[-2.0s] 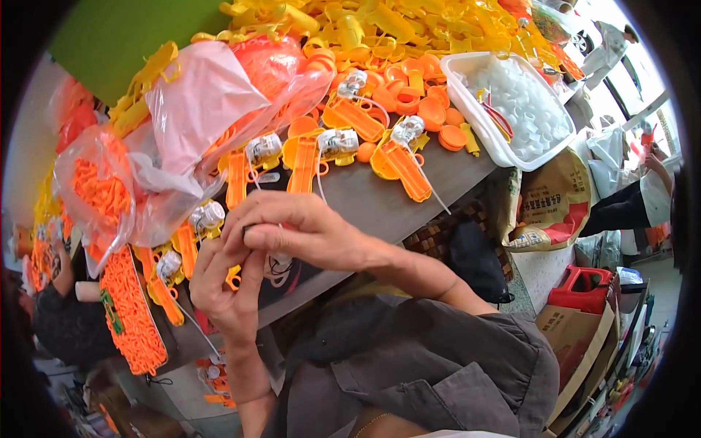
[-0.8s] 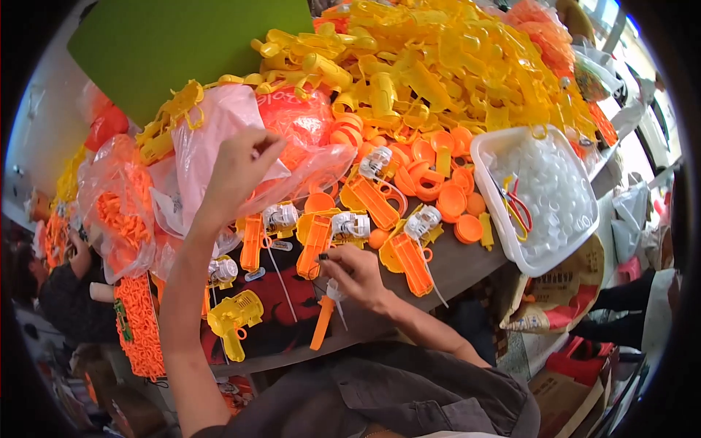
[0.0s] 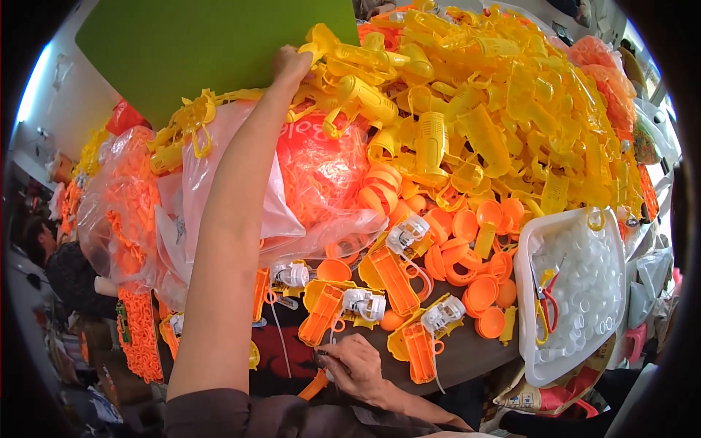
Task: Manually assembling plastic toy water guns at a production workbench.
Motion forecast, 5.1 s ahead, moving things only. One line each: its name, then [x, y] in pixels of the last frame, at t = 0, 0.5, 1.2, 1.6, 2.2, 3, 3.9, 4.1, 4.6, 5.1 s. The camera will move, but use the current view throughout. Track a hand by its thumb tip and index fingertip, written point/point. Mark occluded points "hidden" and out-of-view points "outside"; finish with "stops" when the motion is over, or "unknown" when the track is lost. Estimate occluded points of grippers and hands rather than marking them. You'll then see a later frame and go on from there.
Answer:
yellow toy gun shell half: [253, 355] [253, 355] [253, 355] [253, 355] [253, 355] [239, 352] [230, 369] [231, 363] [222, 359] [219, 374]
white motor wired to orange battery box: [329, 370] [338, 362] [415, 372] [398, 370] [423, 372] [300, 370] [292, 367] [293, 362] [281, 353] [270, 355]
yellow toy gun shell half: [320, 46] [284, 145] [247, 401] [215, 394] hidden hidden hidden hidden hidden hidden
left hand: [307, 53]/[303, 60] [214, 77]/[218, 65] [277, 395]/[276, 373] [241, 383]/[249, 362] [190, 345]/[188, 337] [242, 355]/[220, 339] [242, 360]/[222, 347] [243, 355]/[223, 340] [248, 349]/[243, 350] [243, 351]/[235, 348]
right hand: [320, 357]/[318, 348] [340, 329]/[333, 326] [447, 339]/[428, 342] [425, 334]/[405, 330] [439, 335]/[416, 321] [264, 356]/[274, 349] [262, 354]/[272, 349] [260, 351]/[270, 342] [328, 356]/[323, 332] [324, 364]/[324, 349]

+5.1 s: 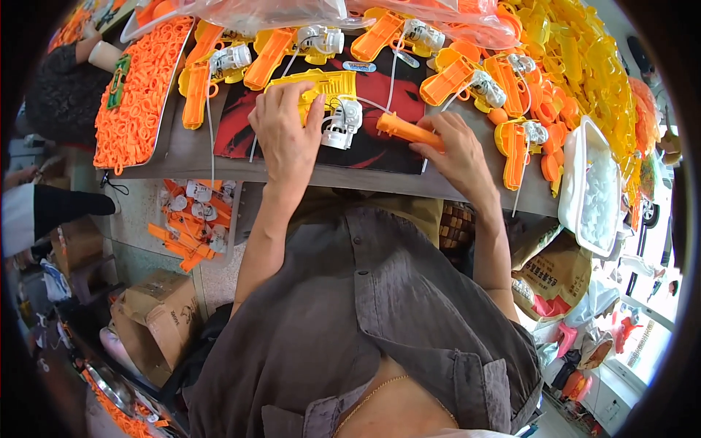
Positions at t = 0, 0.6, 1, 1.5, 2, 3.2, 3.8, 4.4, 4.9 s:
yellow toy gun shell half: [323, 88] [322, 95] [322, 95] [322, 95] [322, 95] [297, 89] [298, 91] [323, 95] [338, 95]
white motor wired to orange battery box: [343, 123] [339, 130] [343, 127] [382, 104] [365, 109] [332, 109] [332, 109] [328, 111] [355, 125]
left hand: [326, 97]/[314, 92] [385, 105]/[385, 99] [361, 76]/[359, 75] [419, 152]/[429, 147] [318, 124]/[298, 90] [315, 132]/[306, 107] [318, 132]/[310, 109] [315, 123]/[308, 103] [331, 99]/[336, 87]
right hand: [418, 141]/[426, 123] [418, 149]/[417, 132] [433, 131]/[432, 109] [430, 50]/[417, 27] [368, 142]/[370, 125] [342, 95]/[335, 84] [348, 93]/[343, 84] [344, 101]/[339, 92] [347, 103]/[344, 92]

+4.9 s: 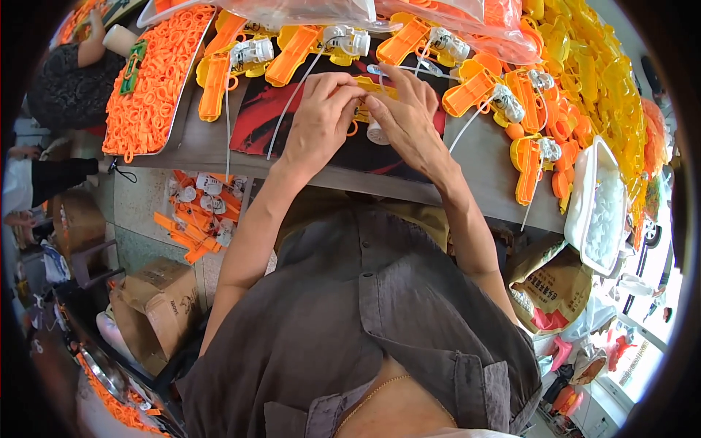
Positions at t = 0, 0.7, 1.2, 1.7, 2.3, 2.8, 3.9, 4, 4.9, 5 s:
yellow toy gun shell half: [363, 99] [363, 97] [347, 95] [373, 96] [373, 96] [363, 96] [368, 94] [369, 94] [354, 114] [344, 111]
white motor wired to orange battery box: [376, 129] [390, 108] [395, 90] [363, 77] [365, 68] [365, 70] [365, 72] [370, 71] [366, 104] [360, 104]
left hand: [354, 102]/[359, 90] [359, 114]/[356, 106] [375, 89]/[387, 60] [360, 92]/[359, 61] [363, 85]/[359, 53] [365, 87]/[360, 54] [352, 81]/[362, 54] [354, 82]/[365, 56] [345, 99]/[357, 82] [323, 84]/[326, 76]
right hand: [370, 106]/[366, 95] [399, 88]/[406, 78] [402, 64]/[399, 82] [410, 84]/[412, 79] [385, 101]/[384, 93] [369, 95]/[379, 87] [373, 110]/[399, 45] [374, 110]/[399, 45] [364, 137]/[381, 83] [365, 136]/[375, 87]

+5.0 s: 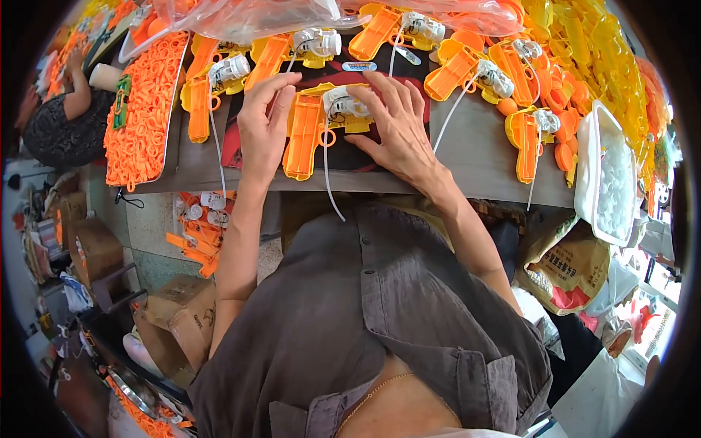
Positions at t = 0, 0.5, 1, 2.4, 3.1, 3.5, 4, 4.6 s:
yellow toy gun shell half: [326, 114] [308, 103] [319, 104] [411, 174] [508, 116] [499, 117] stops
white motor wired to orange battery box: [342, 104] [339, 101] [344, 103] [438, 174] [526, 119] stops
partly assembled yellow and orange toy gun: [528, 131] [528, 131] [528, 131] [528, 131] [541, 117] [560, 120] [553, 118] [553, 118]
left hand: [301, 91]/[303, 82] [342, 124]/[339, 115] [327, 130]/[336, 109] [372, 188]/[403, 155] [485, 136]/[508, 105] [409, 120]/[426, 92] [385, 74]/[387, 57] outside
right hand: [354, 135]/[354, 85] [356, 134]/[350, 94] [353, 123]/[352, 98] [471, 126]/[478, 115] [545, 148]/[555, 138] [535, 97]/[540, 85] [408, 102]/[408, 70] [392, 118]/[398, 103]

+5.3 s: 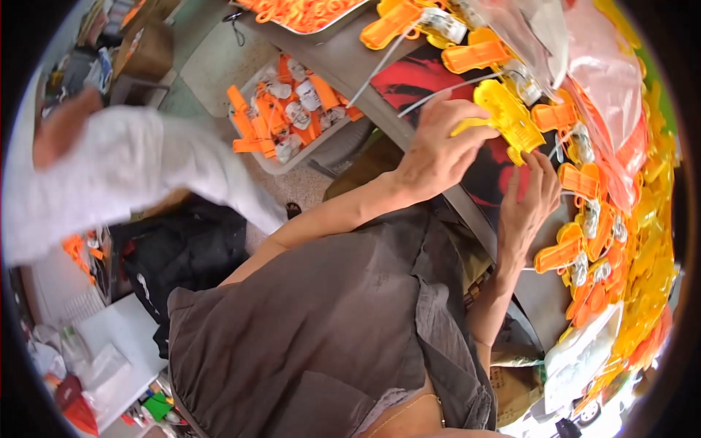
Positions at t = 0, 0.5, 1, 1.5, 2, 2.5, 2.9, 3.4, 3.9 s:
yellow toy gun shell half: [504, 116] [503, 118] [503, 118] [503, 118] [503, 118] [503, 118] [503, 118] [503, 118] [498, 132]
white motor wired to orange battery box: hidden [268, 80] [234, 75] [284, 80] [341, 116] [430, 157] [567, 268] [560, 236] [505, 193]
left hand: [470, 141]/[484, 133] [279, 104]/[282, 87] [228, 77]/[224, 75] [284, 77]/[257, 70] [370, 131]/[307, 119] [415, 204]/[417, 207] [445, 141]/[460, 147] [504, 86]/[513, 72] [493, 128]/[501, 110]
right hand: [520, 172]/[529, 157] [506, 172]/[514, 154] [512, 172]/[520, 157] [333, 137]/[342, 100] [395, 100]/[375, 100] [468, 135]/[439, 102] [610, 267]/[620, 241] [549, 186]/[543, 184] [510, 162]/[510, 163]

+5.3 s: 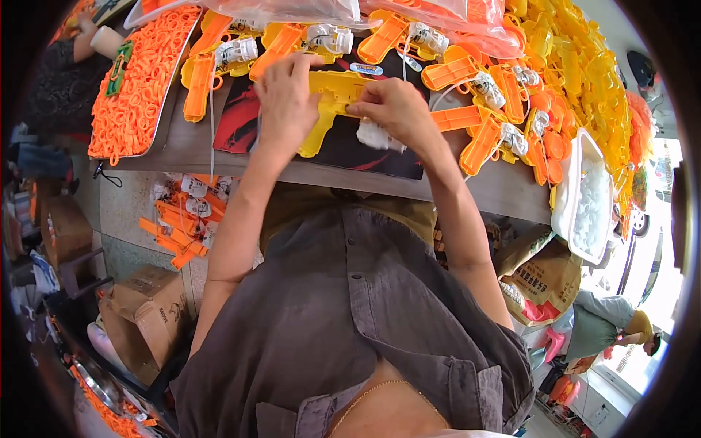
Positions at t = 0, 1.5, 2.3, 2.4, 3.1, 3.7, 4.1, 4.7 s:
yellow toy gun shell half: [331, 96] [345, 87] [345, 87] [345, 87] [325, 76] [347, 88] [350, 87] [346, 93]
white motor wired to orange battery box: [379, 134] [369, 130] [372, 98] [365, 99] [336, 98] [342, 96] [376, 92] [380, 97]
left hand: [315, 83]/[318, 60] [319, 107]/[319, 90] [328, 119]/[317, 88] [320, 120]/[313, 89] [326, 117]/[317, 85] [330, 112]/[321, 80] [328, 102]/[326, 78] [328, 117]/[324, 105]
right hand: [352, 108]/[365, 107] [345, 194]/[313, 178] [388, 90]/[396, 85] [372, 91]/[374, 81] [348, 84]/[339, 73] [372, 91]/[366, 80] [372, 95]/[372, 73] [394, 119]/[399, 87]

